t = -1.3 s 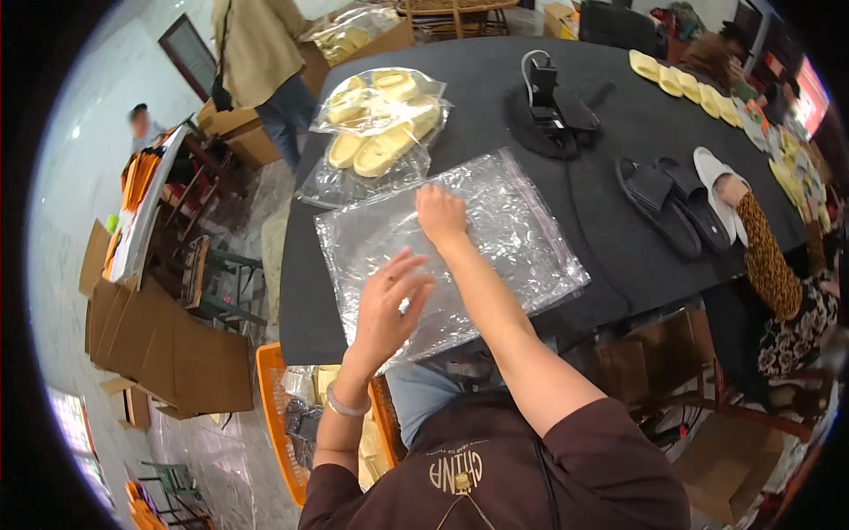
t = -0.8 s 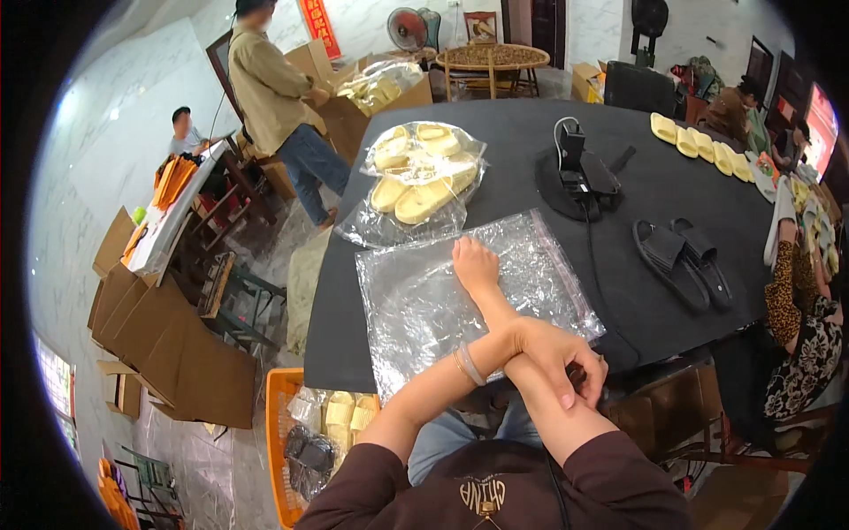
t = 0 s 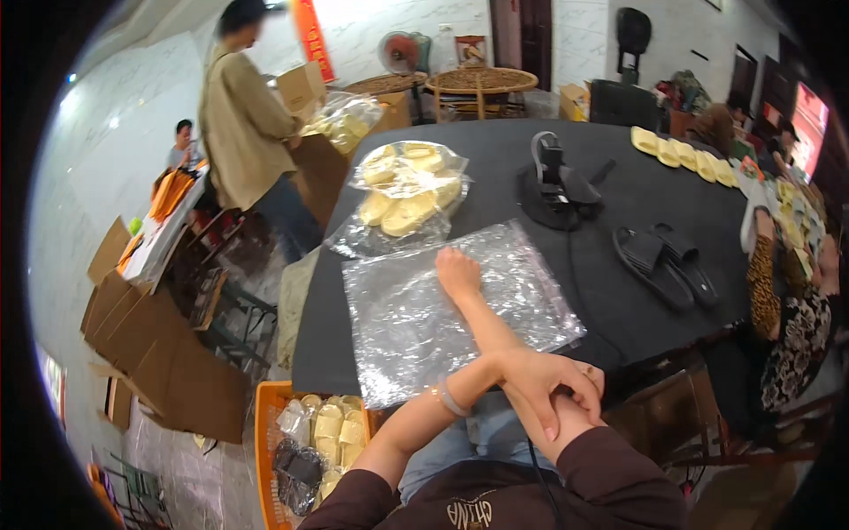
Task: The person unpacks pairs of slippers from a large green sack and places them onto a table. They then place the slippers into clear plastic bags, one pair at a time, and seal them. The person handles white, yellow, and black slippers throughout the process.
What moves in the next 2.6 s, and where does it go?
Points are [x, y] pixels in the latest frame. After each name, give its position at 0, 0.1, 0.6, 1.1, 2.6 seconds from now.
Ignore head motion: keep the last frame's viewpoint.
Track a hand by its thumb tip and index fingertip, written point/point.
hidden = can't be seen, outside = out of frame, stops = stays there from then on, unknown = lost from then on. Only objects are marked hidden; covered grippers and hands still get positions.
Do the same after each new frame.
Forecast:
left hand: [546, 441]/[584, 421] [548, 437]/[577, 417] [571, 424]/[576, 402] [593, 417]/[598, 397] [359, 219]/[362, 211]

